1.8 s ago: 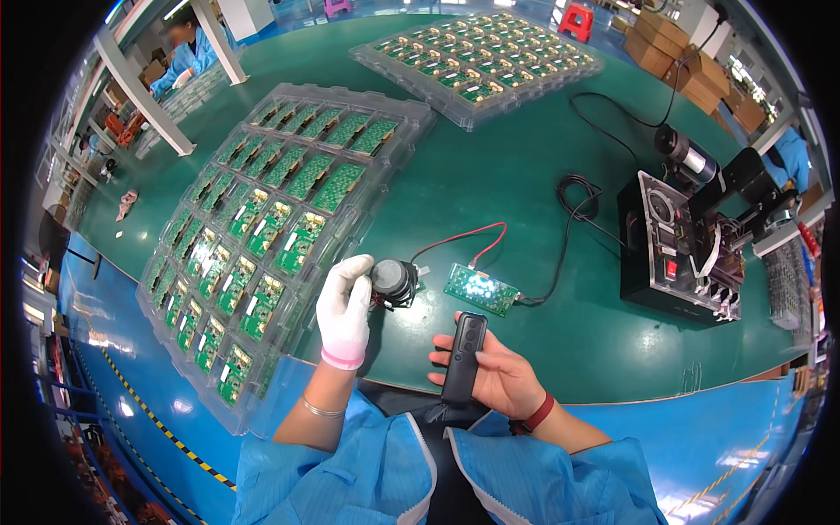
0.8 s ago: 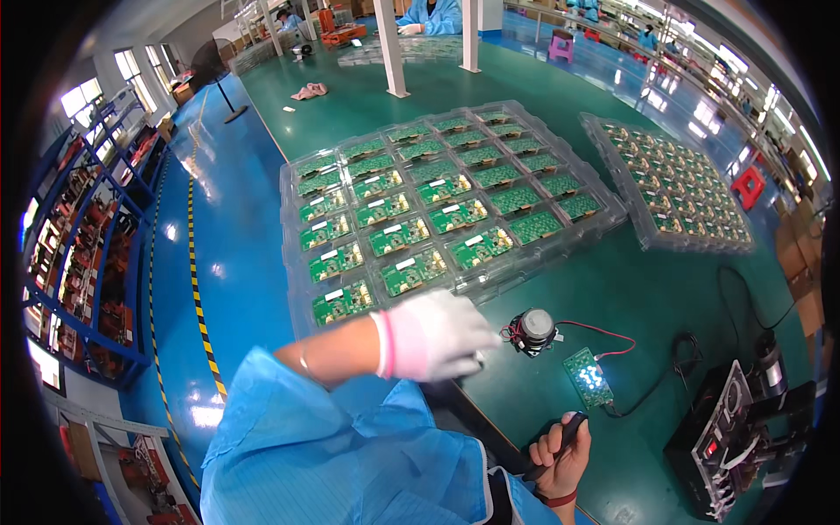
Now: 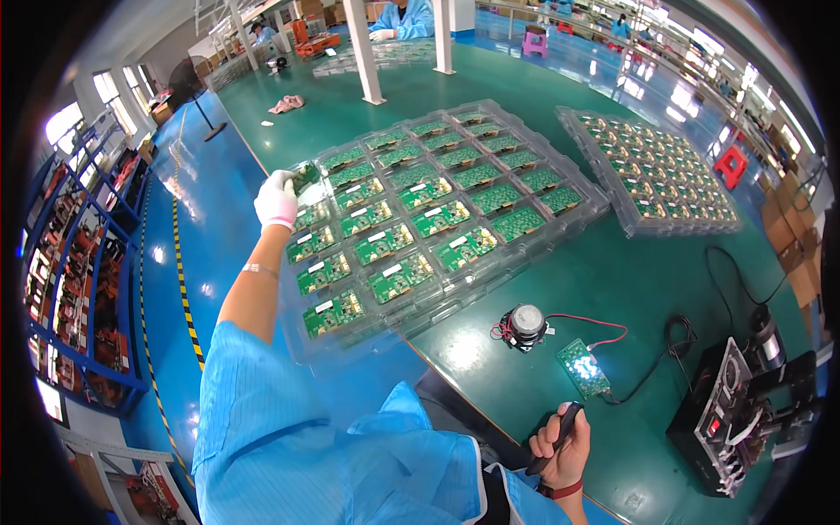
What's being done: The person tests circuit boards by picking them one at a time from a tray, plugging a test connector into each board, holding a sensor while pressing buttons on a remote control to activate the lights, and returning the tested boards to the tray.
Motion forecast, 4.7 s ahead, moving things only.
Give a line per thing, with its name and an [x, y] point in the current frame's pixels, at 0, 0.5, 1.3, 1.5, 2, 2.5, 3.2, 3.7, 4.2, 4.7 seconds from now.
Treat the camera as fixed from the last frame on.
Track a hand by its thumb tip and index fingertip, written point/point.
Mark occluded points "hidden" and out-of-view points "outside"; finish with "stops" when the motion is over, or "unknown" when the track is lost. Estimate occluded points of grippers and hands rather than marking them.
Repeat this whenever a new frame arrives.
green circuit board: [304, 177] [535, 351] [546, 380] [542, 384] [550, 389] stops
left hand: [291, 182]/[296, 178] [491, 366]/[516, 356] [509, 412]/[533, 401] [505, 422]/[536, 407] [494, 308]/[502, 290] stops
right hand: [586, 410]/[564, 410] [579, 410]/[557, 408] [576, 411]/[553, 408] [575, 410]/[551, 407] [574, 413]/[550, 409] [576, 413]/[554, 411] [577, 412]/[554, 412] [566, 411]/[556, 387] stops

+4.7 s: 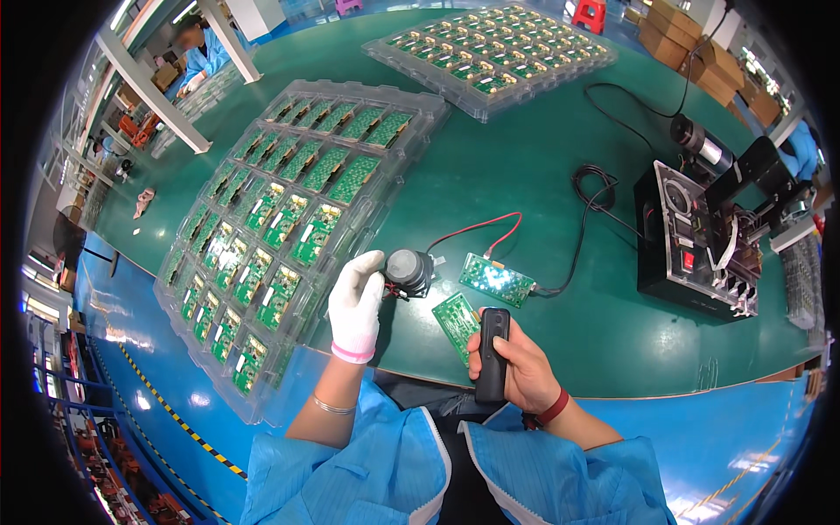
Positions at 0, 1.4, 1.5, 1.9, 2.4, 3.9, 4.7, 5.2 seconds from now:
black remote control: [492, 354] [495, 363] [496, 363] [492, 367] [493, 365] hidden [515, 358] [661, 296]
left hand: [377, 278]/[376, 255] [379, 279]/[377, 256] [379, 278]/[377, 256] [378, 280]/[376, 256] [378, 277]/[376, 255] [427, 294]/[394, 236] [419, 286]/[409, 248] [386, 282]/[375, 253]

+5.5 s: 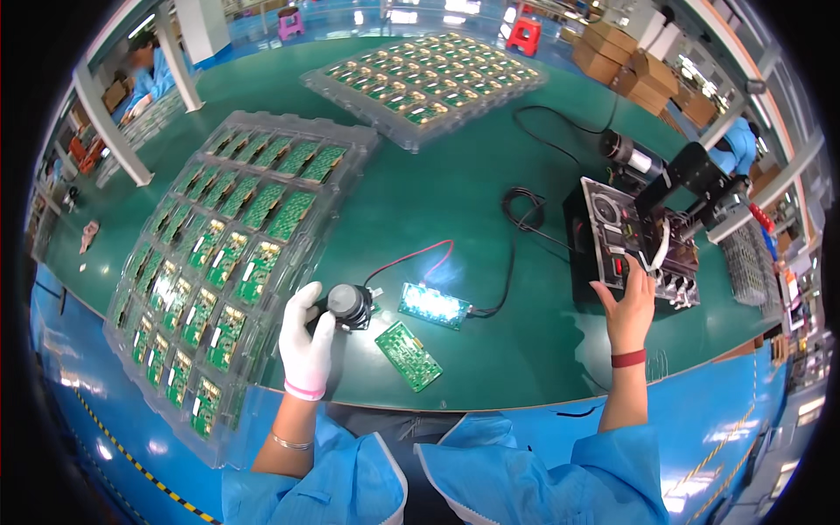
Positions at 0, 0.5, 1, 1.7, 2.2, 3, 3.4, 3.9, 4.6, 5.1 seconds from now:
black remote control: [619, 291] [569, 291] [488, 317] [501, 317] [508, 311] [491, 311] [495, 307] [493, 308] [486, 306] [483, 316]
green circuit board: [434, 306] [434, 306] [417, 313] [443, 341] [450, 334] [191, 234] [204, 219] hidden hidden hidden
green circuit board: [408, 356] [408, 356] [408, 356] [408, 356] [408, 356] [408, 356] [408, 356] [423, 353] [423, 327] [432, 332]
left hand: [327, 318]/[315, 289] [332, 317]/[318, 288] [392, 324]/[378, 286] [449, 332]/[468, 306] [454, 323]/[470, 305] [182, 248]/[183, 243] [203, 233]/[208, 222] [431, 366]/[423, 330] [411, 327]/[417, 311] [419, 333]/[425, 320]
right hand: [596, 284]/[630, 256] [535, 299]/[564, 256] [463, 327]/[467, 319] [478, 320]/[479, 314] [482, 317]/[487, 316] [467, 316]/[466, 313] [470, 310]/[469, 307] [468, 312]/[472, 310] [460, 312]/[465, 310] [462, 323]/[469, 319]

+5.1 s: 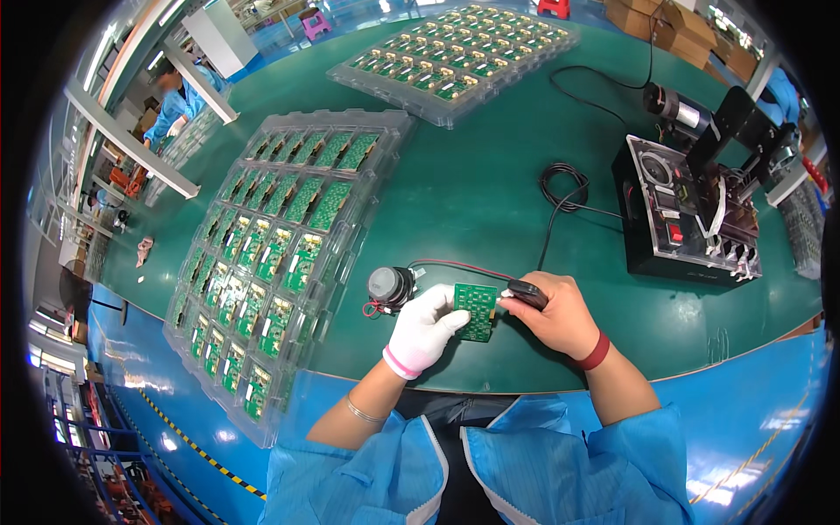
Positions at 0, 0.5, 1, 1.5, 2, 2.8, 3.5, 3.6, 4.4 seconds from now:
black remote control: [528, 294] [545, 285] [533, 286] [534, 290] [525, 283] [670, 268] [482, 352] stops
green circuit board: [474, 312] [470, 303] [457, 277] [461, 282] [475, 282] stops
left hand: [463, 314]/[470, 300] [466, 307]/[471, 286] [448, 283]/[450, 257] [455, 293]/[454, 259] [472, 346]/[485, 326] [396, 282]/[391, 260] [410, 289]/[400, 264] [406, 288]/[397, 263] [403, 287]/[394, 260]
right hand: [506, 302]/[514, 297] [520, 278]/[520, 271] [499, 299]/[511, 296] [504, 299]/[513, 297] [530, 286]/[526, 278] [651, 258]/[673, 242] [473, 328]/[456, 330] [476, 328]/[459, 328] [483, 322]/[464, 323]

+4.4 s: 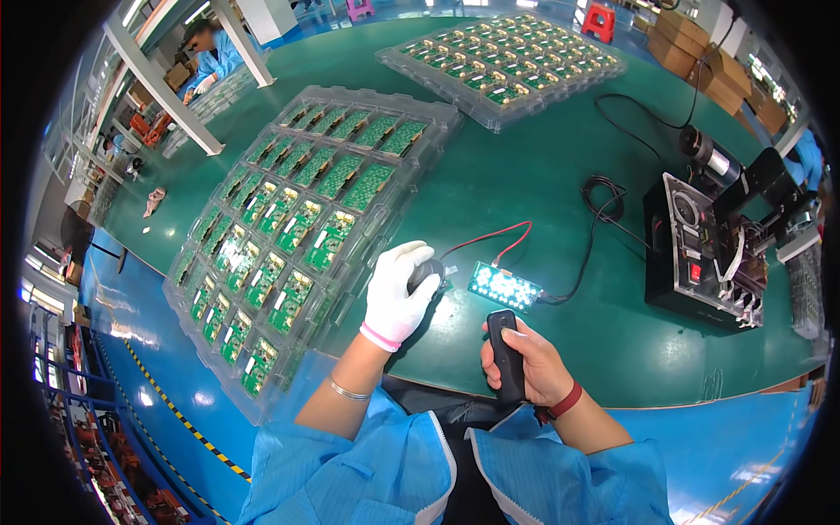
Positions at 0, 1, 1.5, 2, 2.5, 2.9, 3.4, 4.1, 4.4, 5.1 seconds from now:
black remote control: [507, 356] [488, 354] [488, 355] [488, 354] [486, 354] [507, 358] [502, 356] [482, 353] stops
left hand: [430, 281]/[426, 253] [397, 264]/[393, 241] [397, 266]/[394, 242] [397, 265]/[395, 243] [399, 266]/[396, 244] [401, 267]/[398, 245] [401, 266]/[397, 243] [394, 264]/[392, 242] stops
right hand: [507, 328]/[487, 326] [494, 351]/[479, 318] [491, 351]/[477, 318] [491, 350]/[478, 319] [490, 349]/[477, 318] [509, 329]/[481, 327] [506, 324]/[479, 322] [485, 351]/[472, 314] [480, 351]/[466, 315] [480, 353]/[467, 321]

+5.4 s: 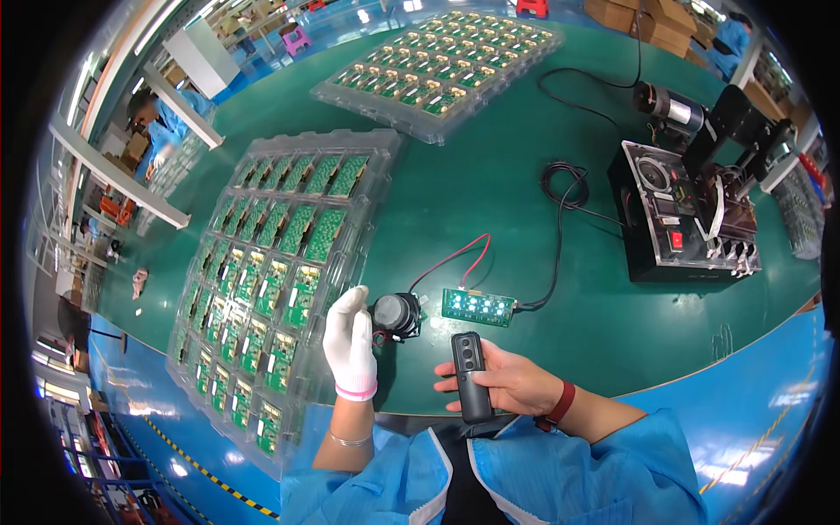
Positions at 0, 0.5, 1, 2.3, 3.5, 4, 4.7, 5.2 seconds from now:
black remote control: [471, 377] [475, 376] [476, 375] [516, 362] [507, 371] stops
green circuit board: hidden hidden hidden [164, 365] [427, 370] [445, 352] [454, 361] [454, 361]
left hand: [359, 313]/[355, 290] [364, 312]/[359, 289] [369, 313]/[362, 290] [286, 349]/[281, 325] [422, 400]/[434, 384] [474, 390]/[472, 356] [363, 309]/[360, 287] [351, 307]/[353, 289]
right hand: [471, 374]/[453, 345] [475, 373]/[457, 342] [475, 373]/[459, 340] [520, 319]/[498, 339] [508, 333]/[484, 350] [506, 336]/[479, 354] stops

